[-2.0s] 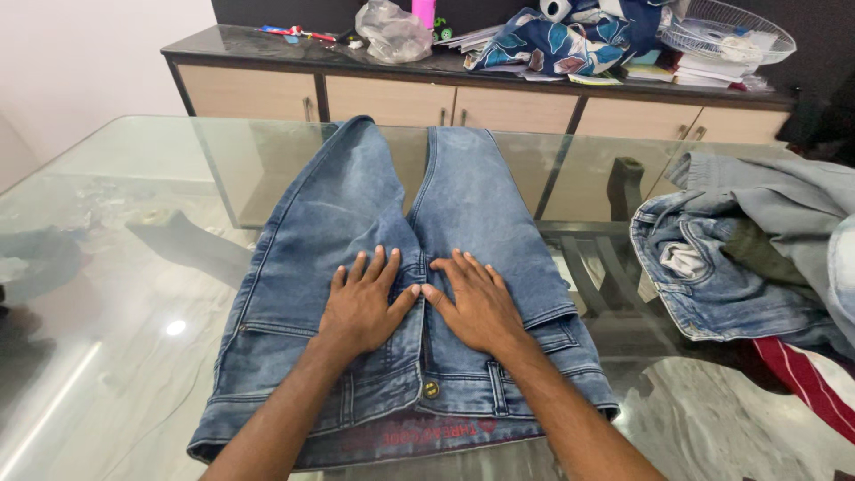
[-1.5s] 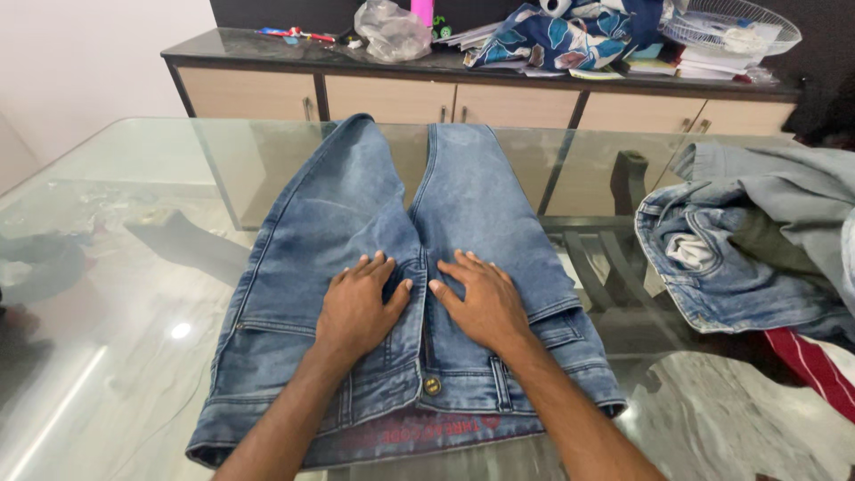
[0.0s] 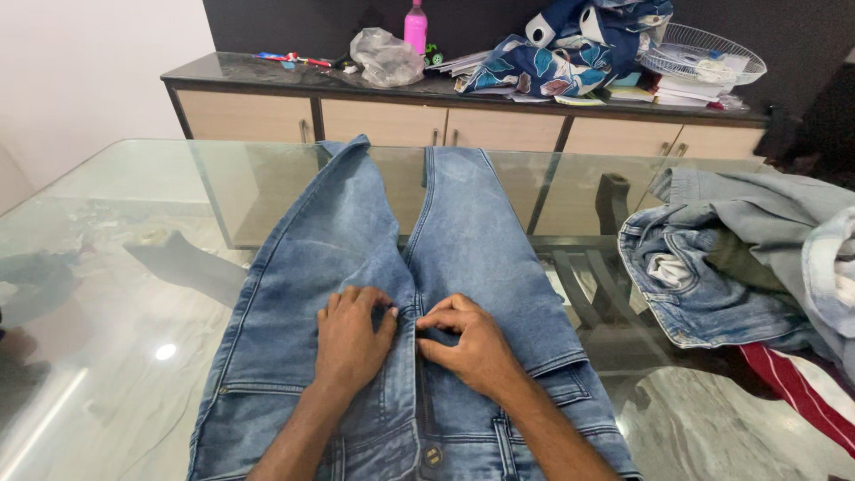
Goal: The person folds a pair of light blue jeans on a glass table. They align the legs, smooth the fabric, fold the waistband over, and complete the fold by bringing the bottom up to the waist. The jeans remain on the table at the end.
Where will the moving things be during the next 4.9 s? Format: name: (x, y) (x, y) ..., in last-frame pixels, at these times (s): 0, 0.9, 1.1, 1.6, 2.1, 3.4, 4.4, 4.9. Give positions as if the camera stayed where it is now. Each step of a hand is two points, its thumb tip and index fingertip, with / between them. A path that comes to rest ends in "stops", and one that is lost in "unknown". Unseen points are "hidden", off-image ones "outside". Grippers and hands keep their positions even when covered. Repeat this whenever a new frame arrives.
left hand: (393, 313)/(384, 302) (400, 329)/(428, 305) (401, 328)/(427, 306) (393, 329)/(429, 307) (394, 327)/(429, 307) (431, 401)/(429, 341) (404, 370)/(392, 357) (408, 383)/(402, 353)
right hand: (417, 347)/(416, 325) (419, 338)/(423, 341) (418, 349)/(425, 354) (416, 400)/(424, 397) (419, 416)/(428, 416) (431, 329)/(425, 319) (420, 387)/(421, 372) (417, 374)/(426, 368)

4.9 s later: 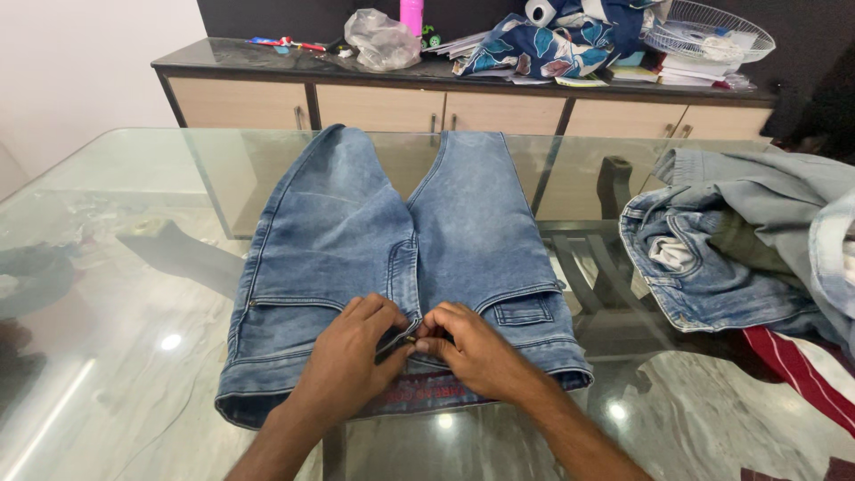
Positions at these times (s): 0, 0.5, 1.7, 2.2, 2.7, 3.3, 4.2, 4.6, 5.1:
left hand: (406, 354)/(400, 326) (406, 354)/(404, 325) (401, 334)/(402, 324) (399, 339)/(394, 325) (407, 346)/(405, 328) (406, 336)/(401, 318) (414, 334)/(410, 333) (409, 349)/(415, 313) (429, 405)/(431, 379)
right hand: (415, 346)/(424, 341) (414, 344)/(422, 342) (425, 331)/(424, 318) (414, 334)/(422, 318) (426, 343)/(430, 325) (412, 343)/(417, 308) (423, 325)/(421, 301) (427, 339)/(421, 301) (448, 342)/(437, 307)

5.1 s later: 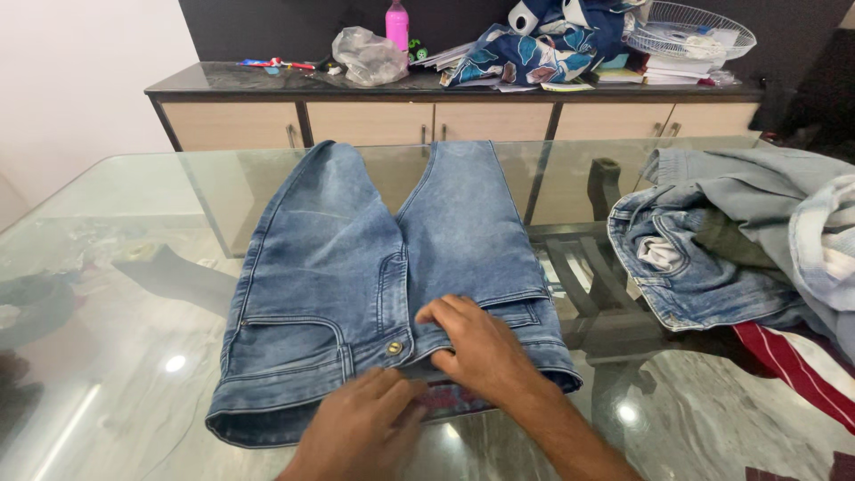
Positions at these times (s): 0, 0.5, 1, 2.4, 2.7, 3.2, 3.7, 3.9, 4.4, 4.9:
left hand: (421, 417)/(422, 391) (441, 425)/(423, 364) (441, 421)/(405, 411) (398, 449)/(393, 361) (401, 392)/(397, 355) (374, 403)/(386, 352) (386, 431)/(378, 372) (367, 292)/(362, 276) (334, 317)/(307, 295) (459, 394)/(472, 352)
right hand: (437, 352)/(424, 317) (449, 367)/(445, 355) (454, 398)/(452, 385) (429, 461)/(430, 379) (433, 394)/(429, 359) (421, 426)/(421, 370) (425, 429)/(437, 395) (439, 310)/(433, 292) (474, 314)/(487, 306) (492, 336)/(499, 311)

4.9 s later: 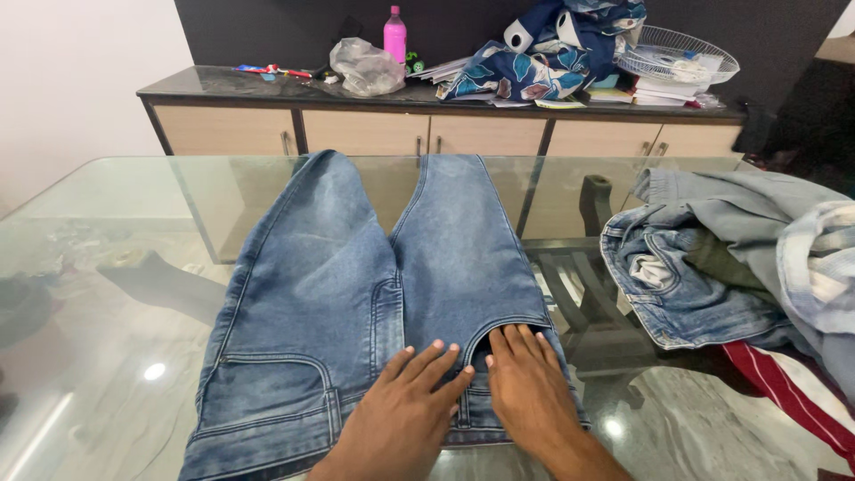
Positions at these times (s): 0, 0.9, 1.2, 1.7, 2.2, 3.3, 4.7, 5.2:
left hand: (453, 414)/(468, 371) (450, 397)/(457, 340) (355, 354)/(343, 322) (280, 390)/(288, 348) (298, 390)/(314, 343) (305, 339)/(297, 339) (271, 311)/(270, 299) (326, 330)/(303, 356)
right hand: (487, 354)/(495, 329) (465, 323)/(463, 307) (469, 306)/(494, 286) (466, 317)/(475, 301) (464, 316)/(473, 308) (468, 314)/(478, 301) (482, 290)/(497, 277) (489, 355)/(511, 369)

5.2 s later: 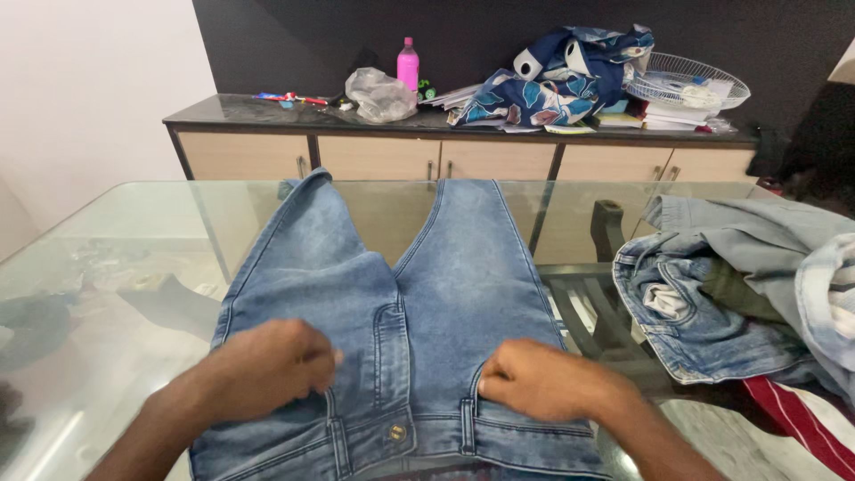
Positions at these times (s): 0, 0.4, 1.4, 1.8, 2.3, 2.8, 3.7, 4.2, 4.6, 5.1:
left hand: (332, 361)/(309, 387) (323, 311)/(292, 285) (228, 300)/(239, 317) (311, 280)/(322, 254) (342, 290)/(345, 286) (331, 280)/(312, 242) (265, 290)/(250, 290) (259, 281)/(252, 284) (269, 283)/(248, 286) (263, 278)/(246, 273)
right hand: (495, 388)/(519, 402) (449, 308)/(457, 281) (367, 295)/(363, 264) (353, 330)/(377, 284) (374, 313)/(377, 290) (369, 316)/(379, 293) (373, 298)/(363, 295) (382, 264)/(384, 266) (358, 291)/(379, 294) (369, 268)/(377, 260)

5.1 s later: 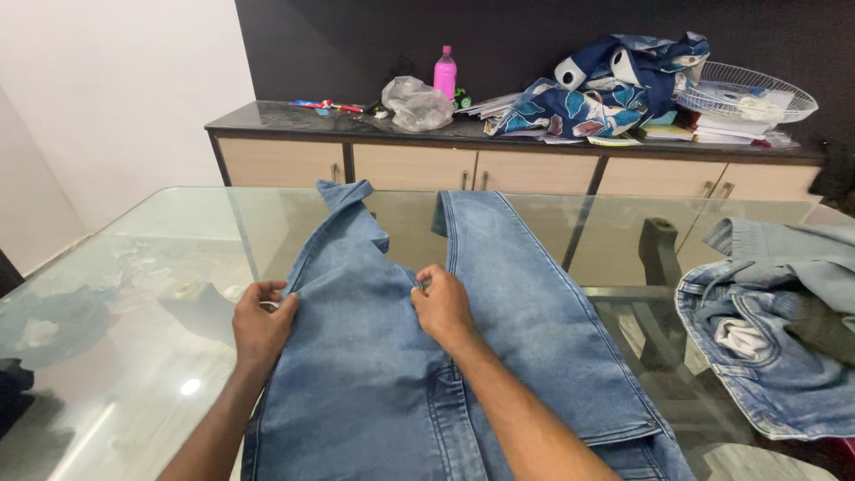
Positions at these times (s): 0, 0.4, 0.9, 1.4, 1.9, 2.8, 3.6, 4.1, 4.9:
light blue jeans: (448, 366) (445, 366) (446, 393) (455, 378) (466, 353) (450, 347) (460, 344) (442, 388) (459, 385)
left hand: (297, 292)/(279, 285) (296, 299)/(296, 287) (311, 328)/(292, 334) (343, 281)/(352, 286) (407, 274)/(379, 261) (351, 252)/(330, 220) (380, 354)/(371, 281) (406, 353)/(362, 322) (419, 352)/(367, 314)
right hand: (410, 287)/(419, 278) (419, 306)/(422, 314) (401, 415)/(442, 414) (384, 356)/(398, 338) (385, 346)/(413, 362) (369, 349)/(378, 335) (390, 332)/(397, 319) (442, 338)/(435, 317) (446, 335)/(446, 309)

